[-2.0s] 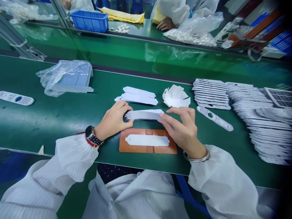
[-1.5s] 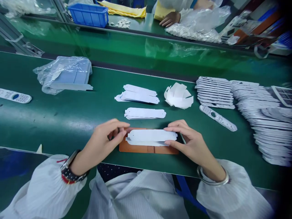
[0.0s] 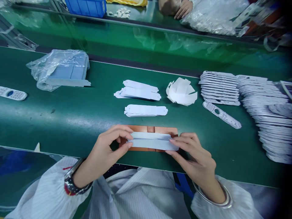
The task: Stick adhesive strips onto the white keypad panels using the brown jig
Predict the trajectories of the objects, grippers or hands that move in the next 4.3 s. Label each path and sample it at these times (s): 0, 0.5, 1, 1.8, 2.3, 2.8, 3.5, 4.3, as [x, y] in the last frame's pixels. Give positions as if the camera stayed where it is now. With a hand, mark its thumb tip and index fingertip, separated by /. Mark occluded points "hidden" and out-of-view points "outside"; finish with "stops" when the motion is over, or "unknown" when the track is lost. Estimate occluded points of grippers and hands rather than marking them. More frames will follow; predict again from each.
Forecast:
blue adhesive strip with white backing: hidden [136, 142] [147, 140] [148, 141] [149, 139] stops
blue adhesive strip with white backing: hidden hidden hidden [148, 134] [145, 120] [148, 111] stops
adhesive strip with white backing: [151, 137] [160, 135] [165, 105] [150, 111] [150, 111] hidden hidden hidden
left hand: [130, 142]/[133, 141] [130, 137]/[129, 133] [129, 139]/[131, 131] [123, 136]/[126, 133] [125, 117]/[129, 117] [126, 137]/[131, 135] [127, 143]/[132, 137] [124, 143]/[127, 127]
right hand: [169, 149]/[168, 141] [174, 144]/[175, 134] [175, 119]/[177, 108] [170, 133]/[164, 130] [165, 122]/[163, 121] [169, 140]/[167, 134] [169, 138]/[169, 136] [167, 137]/[176, 140]

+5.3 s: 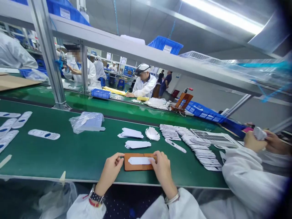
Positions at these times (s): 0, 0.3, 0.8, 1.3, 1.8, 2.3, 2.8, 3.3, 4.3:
left hand: [123, 159]/[125, 158] [121, 157]/[123, 156] [120, 156]/[122, 155] [120, 157]/[122, 156] [119, 157]/[122, 156] [119, 159]/[124, 157] [117, 157]/[121, 155] [118, 154]/[120, 153] [118, 158]/[123, 154]
right hand: [148, 159]/[150, 160] [125, 162]/[128, 163] [128, 159]/[130, 163] [128, 159]/[130, 163] [128, 161]/[130, 163] [130, 159]/[135, 164] [131, 161]/[129, 158] [129, 164]/[127, 161] [134, 164]/[130, 160]

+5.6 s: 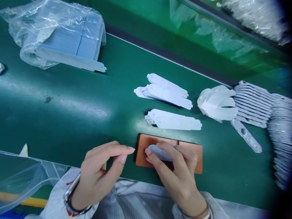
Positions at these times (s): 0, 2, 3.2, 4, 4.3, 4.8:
white keypad panel: [246, 136] [246, 136] [247, 144] [187, 188] [181, 164] [176, 157]
left hand: [122, 153]/[133, 152] [152, 202]/[179, 211] [126, 173]/[140, 177] [155, 175]/[158, 161] [148, 159]/[148, 149] [152, 159]/[151, 147]

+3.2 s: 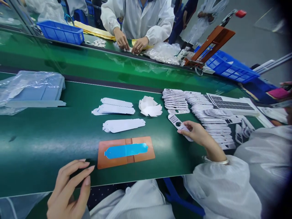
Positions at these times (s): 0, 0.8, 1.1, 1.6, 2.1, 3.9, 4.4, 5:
white keypad panel: [180, 127] [129, 166] [128, 152] [127, 150] [127, 150] [104, 176] outside outside
blue adhesive strip with white backing: [126, 150] [126, 150] [126, 150] [126, 150] [126, 150] hidden outside outside
left hand: [84, 174]/[94, 171] [105, 165]/[110, 155] [103, 158]/[107, 152] [108, 157]/[111, 151] [110, 157]/[110, 153] [102, 179]/[99, 177] outside outside
right hand: [177, 130]/[179, 127] [148, 173]/[145, 159] [146, 155]/[142, 145] [144, 150]/[140, 142] [144, 151]/[140, 142] unknown

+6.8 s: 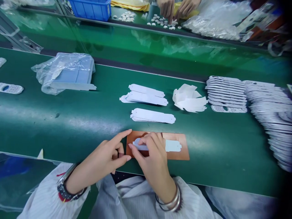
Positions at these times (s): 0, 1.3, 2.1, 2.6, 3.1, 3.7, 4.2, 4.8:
white keypad panel: [229, 109] [229, 109] [229, 109] [229, 109] [229, 109] [229, 109] [229, 113] [229, 138]
white backing paper: hidden hidden [141, 144] [192, 149] outside [193, 103] stops
left hand: [129, 155]/[130, 131] [128, 156]/[132, 132] [129, 155]/[132, 132] [129, 155]/[130, 131] [130, 151]/[129, 131] [100, 127]/[111, 116] [108, 129]/[115, 122] [103, 129]/[115, 120]
right hand: [134, 142]/[138, 147] [134, 141]/[137, 150] [139, 144]/[138, 150] [216, 151]/[217, 160] [271, 95]/[254, 113] [190, 114]/[190, 111] [222, 119]/[222, 114] [226, 142]/[227, 136]

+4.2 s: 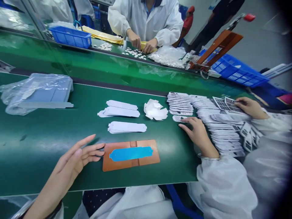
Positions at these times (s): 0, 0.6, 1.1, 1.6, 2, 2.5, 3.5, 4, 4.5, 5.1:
white keypad panel: [183, 119] [187, 138] [133, 184] [137, 155] [135, 154] [133, 154] [133, 155] [76, 145] outside outside
blue adhesive strip with white backing: [131, 153] [131, 153] [131, 153] [131, 153] [131, 153] [131, 153] [129, 154] hidden hidden outside
adhesive strip with white backing: [128, 127] [128, 127] [128, 127] [128, 127] [128, 127] [128, 127] [128, 127] [128, 127] [128, 127] [123, 131]
left hand: [84, 144]/[93, 137] [78, 144]/[92, 135] [114, 181]/[122, 175] [109, 163]/[114, 150] [112, 160]/[116, 151] [114, 157]/[115, 151] [114, 156]/[121, 155] unknown
right hand: [180, 124]/[180, 120] [183, 142]/[185, 137] [145, 191]/[140, 174] [152, 158]/[148, 148] [150, 155]/[145, 147] [151, 154]/[148, 146] [141, 155]/[137, 151] [144, 149]/[140, 148] [113, 132]/[114, 126] [121, 139]/[120, 131]

